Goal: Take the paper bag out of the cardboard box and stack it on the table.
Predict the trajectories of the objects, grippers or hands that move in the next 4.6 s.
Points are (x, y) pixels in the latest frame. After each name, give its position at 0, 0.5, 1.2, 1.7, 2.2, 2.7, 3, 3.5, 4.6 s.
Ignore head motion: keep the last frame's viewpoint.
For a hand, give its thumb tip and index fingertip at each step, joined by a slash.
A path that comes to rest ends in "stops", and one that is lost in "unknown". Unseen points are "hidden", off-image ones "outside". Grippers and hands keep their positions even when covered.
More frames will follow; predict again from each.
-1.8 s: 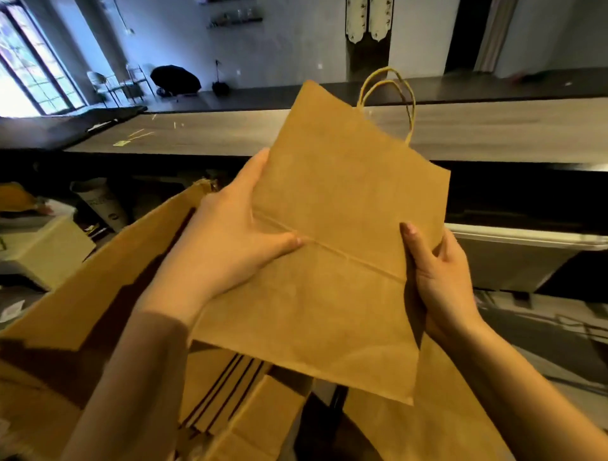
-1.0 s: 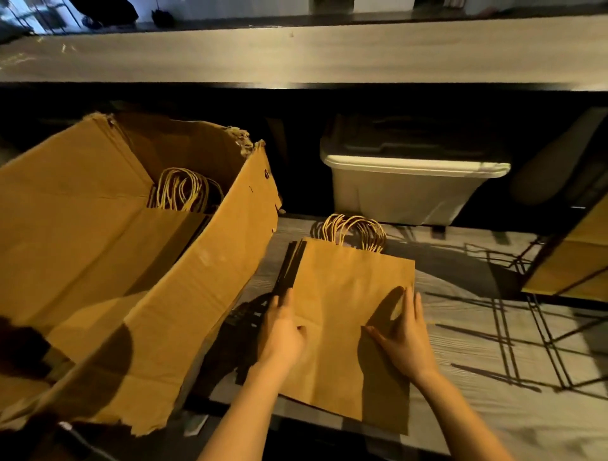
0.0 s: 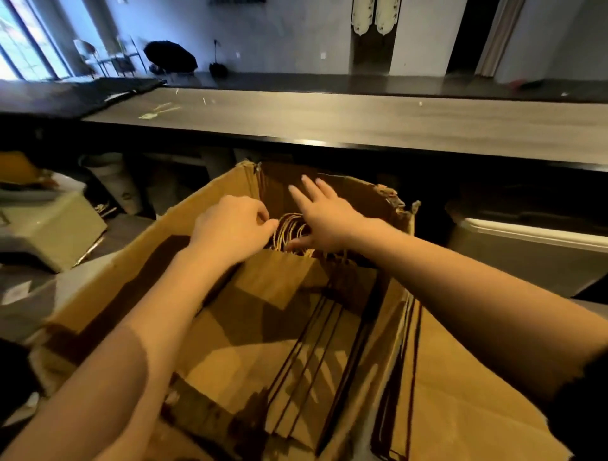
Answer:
wide brown paper bag: (252, 328) (252, 328) (242, 338) (282, 268) (418, 248) (508, 324) (528, 375) (483, 391) (467, 377)
left hand: (278, 215)/(271, 215) (256, 256)/(250, 258) (242, 277)/(224, 275) (252, 231)/(255, 245) (368, 192)/(370, 186) (468, 303)/(473, 263) (459, 361)/(452, 316) (431, 375)/(399, 345) (261, 250)/(256, 242)
right hand: (285, 245)/(292, 181) (292, 296)/(309, 274) (280, 272)/(279, 242) (356, 196)/(340, 161) (485, 216)/(476, 212) (497, 352)/(529, 339) (542, 407)/(570, 396) (532, 388)/(550, 404) (293, 256)/(266, 198)

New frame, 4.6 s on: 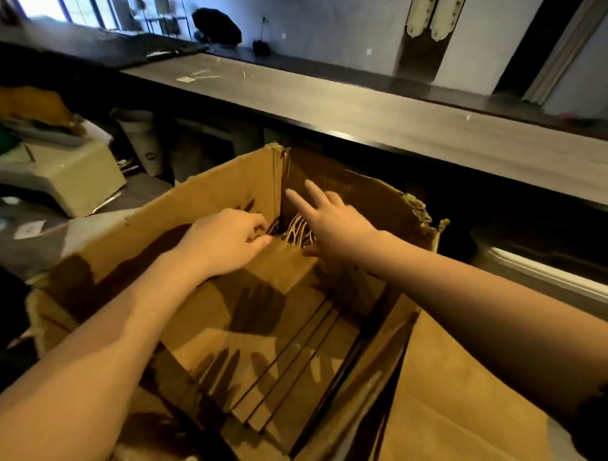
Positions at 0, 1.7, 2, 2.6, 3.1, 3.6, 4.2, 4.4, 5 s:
bunch of wide brown paper bags: (252, 318) (292, 268) (324, 263) (449, 295) (511, 351) (490, 405) (507, 443) (494, 445) (478, 416)
left hand: (274, 237)/(271, 227) (240, 205)/(241, 217) (270, 209)/(265, 229) (359, 183)/(364, 202) (488, 274)/(427, 288) (469, 373)/(456, 422) (430, 402)/(447, 409) (430, 428)/(415, 392) (512, 413)/(510, 364)
right hand: (304, 249)/(289, 185) (384, 199)/(395, 152) (440, 185)/(444, 162) (577, 260)/(567, 242) (580, 376)/(537, 344) (562, 419)/(555, 410) (547, 452)/(560, 431) (527, 460)/(561, 441) (519, 420)/(532, 403)

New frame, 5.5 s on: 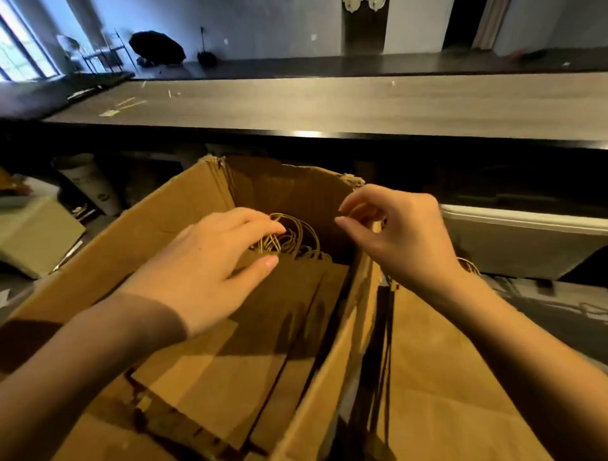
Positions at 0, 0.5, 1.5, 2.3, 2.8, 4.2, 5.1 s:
wide brown paper bag: (237, 347) (237, 347) (217, 332) (281, 270) (458, 261) (438, 370) (438, 370)
left hand: (289, 251)/(298, 218) (209, 269)/(225, 239) (207, 271)/(205, 248) (261, 122)/(257, 163) (397, 109)/(394, 153) (460, 332)/(432, 299) (227, 249)/(227, 237)
right hand: (335, 214)/(338, 207) (267, 284)/(268, 252) (261, 269)/(258, 215) (401, 179)/(403, 150) (586, 294)/(483, 264) (504, 297)/(502, 279) (268, 240)/(253, 211)

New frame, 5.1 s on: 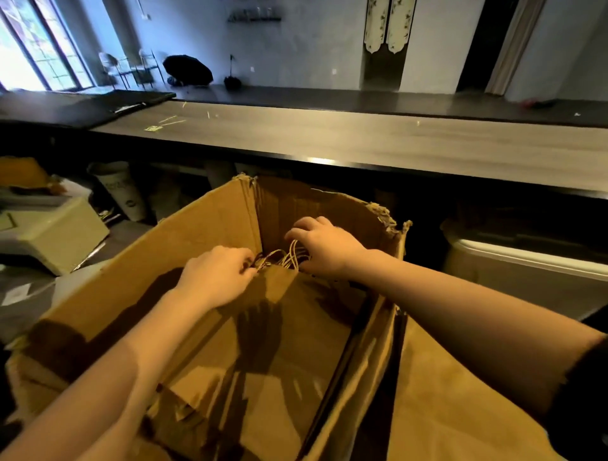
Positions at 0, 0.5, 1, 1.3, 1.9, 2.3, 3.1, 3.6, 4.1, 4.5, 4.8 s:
wide brown paper bag: (266, 356) (274, 351) (253, 312) (233, 282) (362, 206) (487, 283) (492, 420) (467, 429) (448, 427) stops
left hand: (258, 265)/(257, 254) (240, 326)/(230, 323) (220, 257)/(217, 270) (173, 212)/(181, 224) (235, 147)/(252, 168) (407, 215)/(404, 208) (429, 388)/(404, 338) (424, 414)/(382, 352) (496, 337)/(456, 299) (305, 227)/(292, 206) (236, 280)/(228, 262)
right hand: (296, 261)/(284, 231) (339, 332)/(338, 310) (327, 268)/(327, 224) (313, 213)/(335, 199) (396, 245)/(381, 243) (488, 285)/(487, 265) (508, 431)/(539, 404) (502, 422)/(541, 391) (484, 292)/(476, 288) (331, 222)/(326, 216) (246, 252)/(249, 208)

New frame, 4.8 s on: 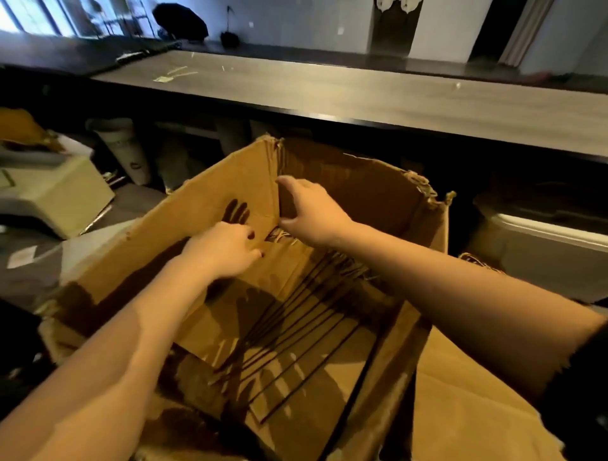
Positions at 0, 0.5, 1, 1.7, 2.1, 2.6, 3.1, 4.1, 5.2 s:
bunch of narrow brown paper bags: (242, 299) (242, 299) (243, 311) (231, 301) (236, 296) (379, 178) (605, 281) outside outside
left hand: (264, 248)/(252, 229) (260, 295)/(249, 285) (261, 288)/(248, 263) (242, 256)/(235, 270) (275, 254)/(269, 275) (333, 140)/(322, 129) (567, 241)/(585, 264) outside/(564, 368) outside
right hand: (273, 219)/(276, 172) (284, 297)/(278, 236) (286, 276)/(282, 226) (261, 244)/(257, 218) (258, 231)/(273, 256) (457, 131)/(453, 138) outside outside outside

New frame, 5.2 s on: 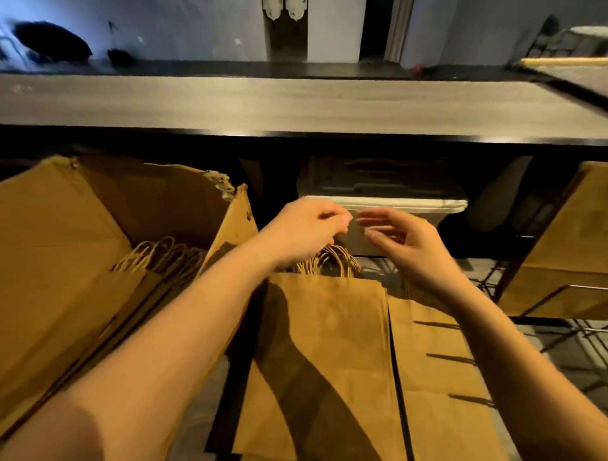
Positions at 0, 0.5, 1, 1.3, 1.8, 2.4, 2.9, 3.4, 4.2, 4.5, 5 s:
narrow brown paper bag: (71, 328) (71, 328) (71, 328) (71, 328) (36, 347) outside outside outside outside outside (136, 201)
narrow brown paper bag with white label: hidden hidden hidden hidden (37, 347) (37, 347) (37, 347) (37, 347) (25, 306) (3, 281) (116, 172)
left hand: (348, 214)/(359, 218) (91, 159)/(116, 166) (43, 243)/(62, 245) (36, 243)/(51, 248) (28, 255)/(41, 259) outside/(4, 205) outside outside outside outside (80, 96)/(118, 120)
right hand: (365, 233)/(354, 211) (99, 166)/(87, 142) (131, 304)/(83, 265) (118, 318)/(100, 286) (106, 291)/(104, 287) (36, 194)/(19, 181) (68, 203)/(64, 168) (146, 304)/(112, 298) (103, 258)/(85, 251) (119, 216)/(63, 188) (236, 95)/(234, 54)

